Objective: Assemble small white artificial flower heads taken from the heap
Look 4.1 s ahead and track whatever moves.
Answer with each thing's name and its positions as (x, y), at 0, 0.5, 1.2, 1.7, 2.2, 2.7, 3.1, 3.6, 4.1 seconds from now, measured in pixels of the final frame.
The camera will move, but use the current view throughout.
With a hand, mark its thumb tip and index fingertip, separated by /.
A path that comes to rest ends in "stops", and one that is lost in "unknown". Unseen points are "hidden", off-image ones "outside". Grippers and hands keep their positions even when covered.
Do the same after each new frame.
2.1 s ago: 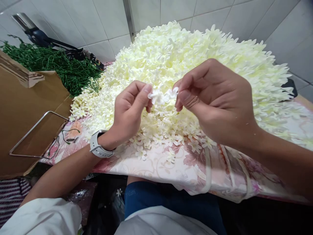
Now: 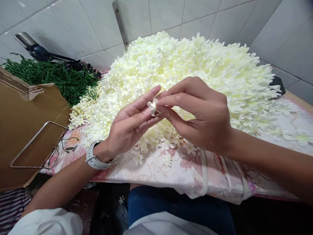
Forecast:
small stack of white flower petals: (153, 107) (162, 107) (161, 109) (163, 109) (163, 111) (165, 112) (163, 109) (161, 108) (149, 101)
left hand: (157, 112)/(166, 89) (161, 125)/(170, 87) (166, 115)/(166, 108) (168, 117)/(168, 109) (167, 116)/(164, 114) (165, 113)/(165, 112) (160, 108)/(163, 108) (158, 105)/(159, 106) (152, 99)/(150, 99)
right hand: (162, 108)/(158, 112) (176, 105)/(170, 115) (171, 108)/(174, 121) (169, 110)/(179, 122) (165, 112)/(179, 118) (164, 109)/(177, 114) (158, 104)/(176, 111) (159, 104)/(172, 113) (164, 100)/(175, 111)

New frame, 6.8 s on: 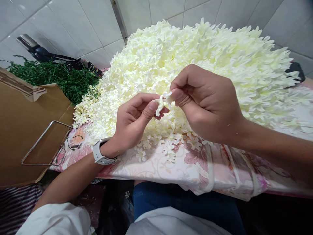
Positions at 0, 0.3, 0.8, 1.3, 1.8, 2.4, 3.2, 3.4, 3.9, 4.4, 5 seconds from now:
small stack of white flower petals: (162, 102) (149, 96) (153, 100) (155, 97) (147, 98) (147, 97) (137, 90) (138, 89) (145, 91) (156, 105) (157, 102)
left hand: (159, 103)/(166, 102) (146, 98)/(154, 92) (154, 98)/(155, 97) (162, 103)/(162, 92) (162, 107)/(156, 98) (161, 110)/(154, 97) (151, 94)/(145, 92) (150, 94)/(148, 87) (147, 91)/(155, 92) (154, 101)/(163, 117) (154, 96)/(165, 112)
right hand: (173, 89)/(183, 102) (171, 94)/(179, 104) (162, 110)/(169, 122) (164, 105)/(169, 114) (161, 107)/(166, 114) (154, 110)/(161, 113) (156, 104)/(176, 103) (160, 99)/(165, 93) (160, 98)/(160, 91) (157, 108)/(169, 114) (165, 100)/(171, 110)

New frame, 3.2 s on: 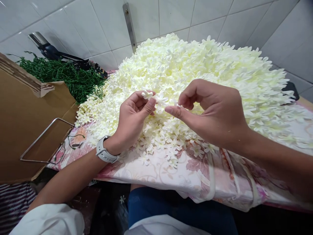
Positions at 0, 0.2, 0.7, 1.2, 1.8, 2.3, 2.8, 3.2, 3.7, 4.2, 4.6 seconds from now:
small stack of white flower petals: (148, 95) (149, 94) (155, 98) (165, 111) (167, 108) (157, 104) (158, 104) (158, 105) (158, 106) (156, 104) (156, 104)
single white flower petal layer: hidden hidden hidden hidden hidden (169, 103) (174, 105) (173, 108) (168, 113) (170, 105) (172, 108)
left hand: (161, 100)/(154, 98) (160, 101)/(158, 93) (158, 98)/(164, 98) (165, 107)/(171, 123) (165, 103)/(173, 118) (158, 95)/(166, 99) (157, 96)/(167, 100) (159, 97)/(166, 102) (158, 98)/(167, 102) (155, 96)/(165, 103) (158, 95)/(165, 102)
right hand: (164, 110)/(184, 111) (168, 106)/(175, 101) (169, 105)/(169, 98) (166, 114)/(177, 121) (174, 107)/(180, 117) (164, 117)/(180, 104) (162, 116)/(170, 105) (163, 117)/(167, 104) (164, 114)/(170, 114) (164, 112)/(176, 106) (165, 109)/(176, 105)

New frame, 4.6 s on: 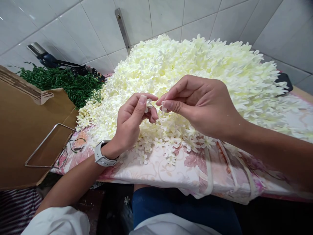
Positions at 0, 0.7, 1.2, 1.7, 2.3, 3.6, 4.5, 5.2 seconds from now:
small stack of white flower petals: (149, 104) (152, 107) (155, 108) (165, 113) (157, 105) (158, 104) (156, 99) (162, 106)
single white flower petal layer: (164, 108) (164, 106) (169, 109) (169, 113) hidden hidden hidden hidden
left hand: (150, 96)/(158, 102) (151, 99)/(162, 104) (154, 101)/(164, 106) (170, 111)/(166, 121) (156, 102)/(151, 116) (157, 102)/(166, 116) (154, 100)/(160, 95) (163, 106)/(167, 106)
right hand: (157, 109)/(168, 104) (157, 106)/(167, 105) (155, 109)/(167, 100) (159, 113)/(167, 98) (157, 105)/(162, 108) (161, 108)/(164, 108) (162, 102)/(165, 99) (172, 100)/(176, 112)

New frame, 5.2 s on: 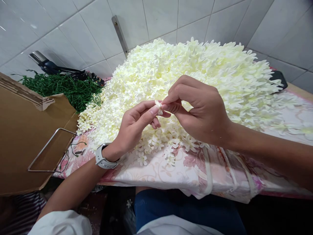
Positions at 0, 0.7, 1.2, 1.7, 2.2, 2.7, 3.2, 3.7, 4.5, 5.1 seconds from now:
small stack of white flower petals: (158, 108) (160, 108) (159, 109) (158, 108) (156, 107) (150, 102) (153, 107) (153, 106) (156, 108) (160, 111)
left hand: (158, 108)/(163, 108) (162, 108)/(164, 111) (159, 105)/(162, 109) (158, 107)/(158, 106) (157, 107)/(155, 106) (153, 102)/(151, 102) (155, 105)/(152, 103) (157, 109)/(152, 104) (158, 112)/(163, 105) (161, 111)/(166, 111)
right hand: (167, 102)/(172, 114) (169, 104)/(171, 118) (171, 106)/(173, 119) (166, 103)/(171, 116) (165, 103)/(172, 113) (164, 101)/(171, 109) (163, 109)/(162, 116) (163, 106)/(164, 116) (156, 112)/(163, 117) (167, 106)/(170, 117)

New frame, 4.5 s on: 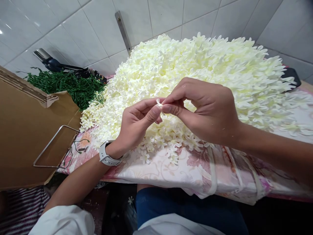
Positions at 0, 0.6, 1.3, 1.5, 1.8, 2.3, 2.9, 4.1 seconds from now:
left hand: (162, 110)/(167, 102) (165, 109)/(171, 109) (165, 107)/(160, 115) (163, 107)/(161, 114) (162, 107)/(161, 115) (163, 107)/(160, 116) (163, 107)/(158, 114) (157, 106)/(157, 114)
right hand: (160, 109)/(167, 114) (172, 104)/(175, 115) (161, 110)/(169, 116) (164, 105)/(170, 115) (163, 104)/(170, 114) (167, 106)/(171, 116) (166, 104)/(173, 110) (171, 100)/(178, 107)

